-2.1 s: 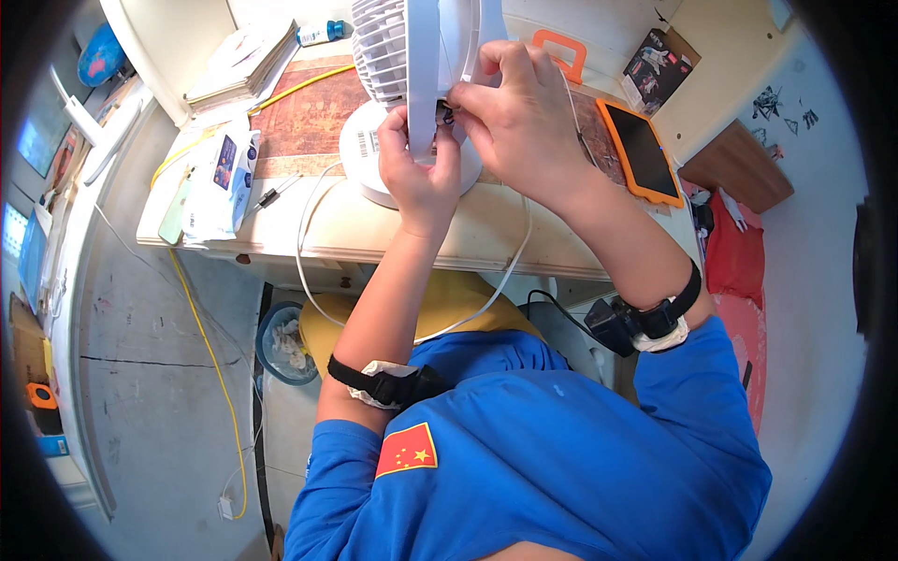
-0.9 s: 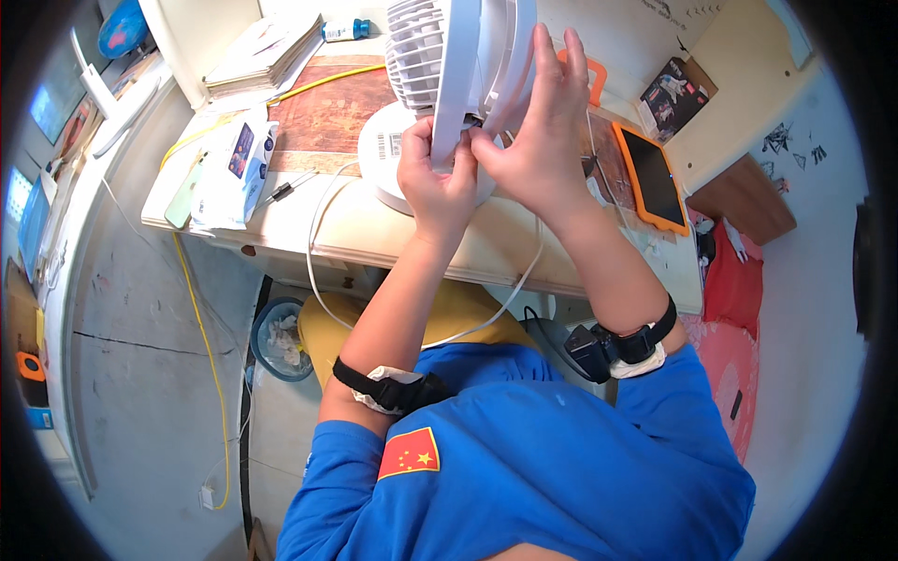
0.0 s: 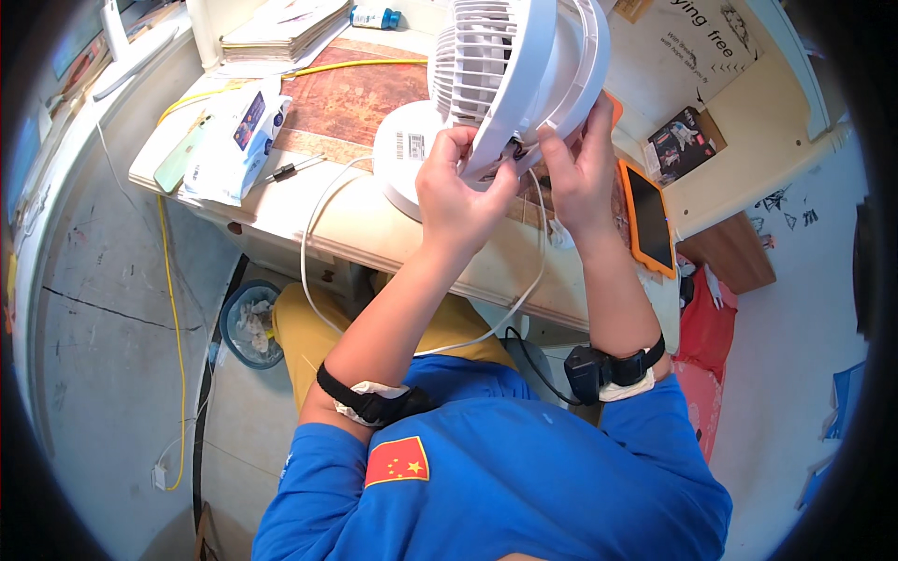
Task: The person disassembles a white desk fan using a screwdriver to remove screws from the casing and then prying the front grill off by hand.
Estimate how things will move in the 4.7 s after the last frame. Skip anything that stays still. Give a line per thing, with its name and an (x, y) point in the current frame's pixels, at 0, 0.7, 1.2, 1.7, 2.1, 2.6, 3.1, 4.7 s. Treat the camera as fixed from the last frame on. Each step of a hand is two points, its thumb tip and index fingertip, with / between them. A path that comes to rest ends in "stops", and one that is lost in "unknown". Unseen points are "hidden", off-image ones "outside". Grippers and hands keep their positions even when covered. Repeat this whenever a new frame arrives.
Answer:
left hand: (504, 157)/(485, 141) (511, 149)/(482, 142) (517, 149)/(481, 152) (514, 150)/(478, 146) (497, 149)/(476, 145) (495, 143)/(448, 102) (490, 145)/(438, 98) (502, 154)/(465, 103)
right hand: (538, 132)/(574, 74) (539, 130)/(567, 78) (541, 129)/(570, 77) (560, 119)/(566, 76) (554, 114)/(570, 73) (545, 113)/(570, 74) (546, 110)/(567, 75) (555, 159)/(559, 152)

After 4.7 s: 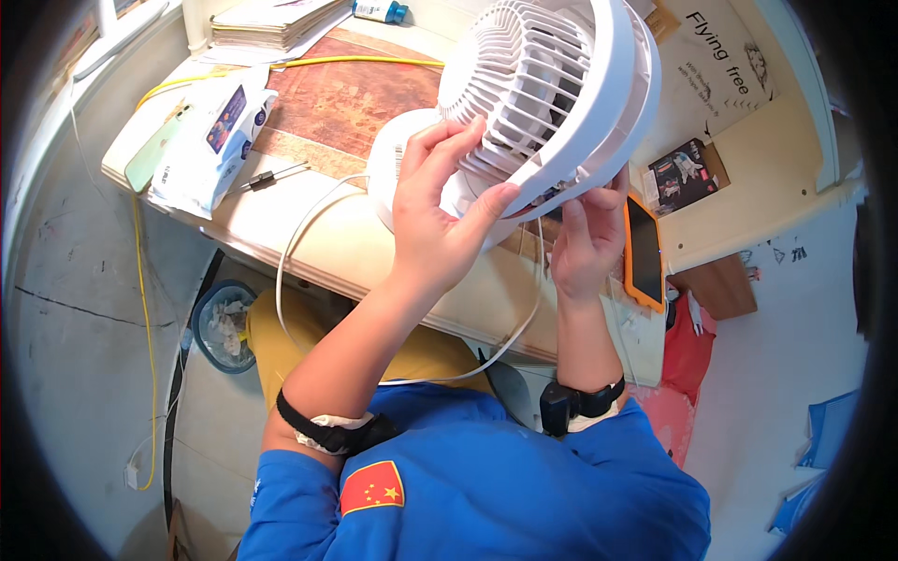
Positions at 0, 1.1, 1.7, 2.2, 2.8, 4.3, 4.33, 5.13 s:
white desk fan: (544, 109) (542, 108) (536, 110) (540, 102) (530, 89) (524, 96) (523, 96) (492, 103)
left hand: (515, 190)/(479, 125) (514, 195)/(475, 126) (499, 181)/(458, 116) (525, 192)/(499, 144) (513, 178)/(490, 130) (487, 193)/(450, 173) (485, 193)/(450, 174) (409, 170)/(381, 146)
right hand: (568, 196)/(575, 191) (550, 200)/(559, 205) (541, 190)/(544, 195) (573, 200)/(540, 182) (583, 151)/(588, 130) (530, 148)/(496, 131) (529, 147)/(495, 125) (487, 69)/outside

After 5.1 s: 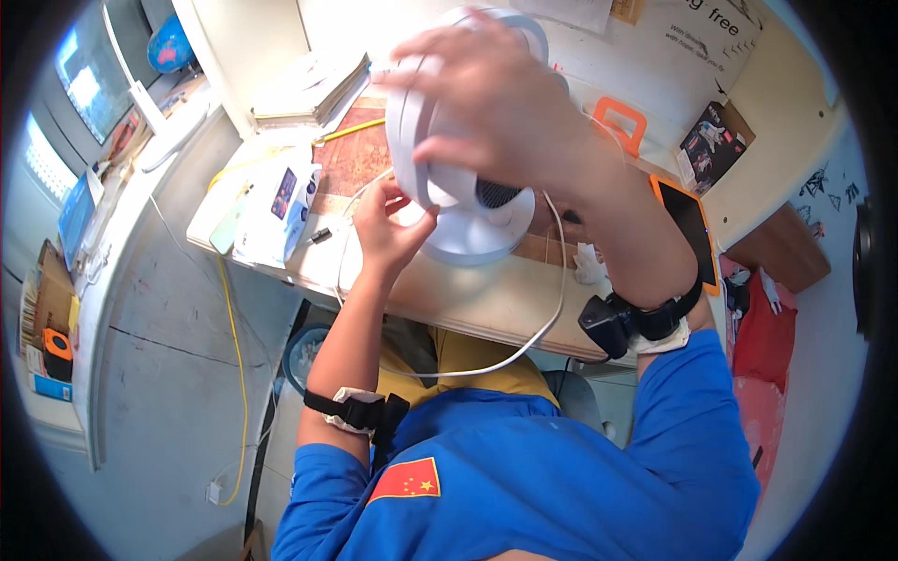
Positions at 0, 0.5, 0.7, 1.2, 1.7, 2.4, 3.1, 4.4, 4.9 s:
white desk fan: (470, 140) (471, 133) (478, 142) (472, 153) (467, 154) (479, 130) (488, 135) (481, 145) (496, 151)
left hand: (434, 207)/(409, 192) (410, 201)/(397, 179) (409, 203)/(397, 179) (418, 208)/(406, 178) (416, 216)/(405, 183) (401, 113)/(392, 87) (474, 36)/(455, 0) (531, 21)/(505, 18) (558, 83)/(541, 58)
right hand: (435, 123)/(407, 73) (556, 77)/(532, 79) (566, 77)/(547, 78) (416, 111)/(418, 46) (411, 111)/(424, 59) (517, 70)/(497, 17) (539, 54)/(547, 56) (510, 213)/(528, 168) (478, 226)/(509, 201)

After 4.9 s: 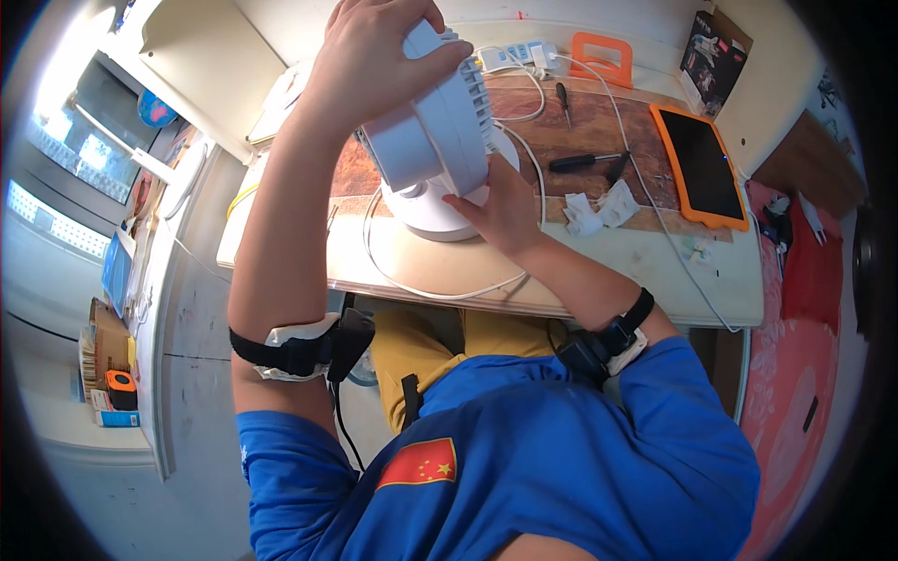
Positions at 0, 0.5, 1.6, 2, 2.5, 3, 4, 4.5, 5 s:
white desk fan: (428, 129) (425, 131) (412, 157) (412, 156) (404, 158) (413, 170) (407, 170) (415, 170) (421, 171)
left hand: (449, 45)/(425, 26) (445, 42)/(422, 32) (374, 245)/(372, 245) (380, 242)/(372, 240) (430, 247)/(417, 233) (425, 264)/(417, 257) (335, 227)/(332, 224) (338, 162)/(353, 170) (328, 180)/(339, 171)
right hand: (448, 202)/(473, 170) (442, 203)/(455, 162) (482, 159)/(474, 142) (486, 170)/(474, 141) (485, 195)/(485, 177) (473, 190)/(493, 190) (488, 179)/(495, 180) (519, 147)/(506, 161) (503, 118)/(488, 137)

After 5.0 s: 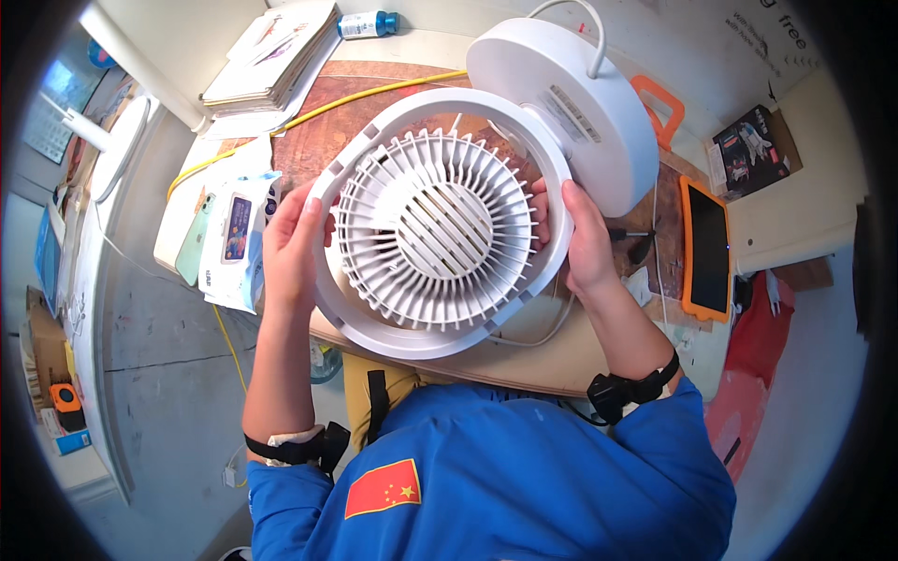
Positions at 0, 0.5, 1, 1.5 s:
white desk fan: (449, 217) (473, 230) (484, 238) (484, 261)
left hand: (317, 199)/(329, 182) (378, 317)/(345, 233) (409, 371)/(372, 287) (512, 366)/(472, 275)
right hand: (568, 180)/(536, 187) (605, 150)/(550, 145) (633, 173)/(556, 128) (627, 220)/(567, 159)

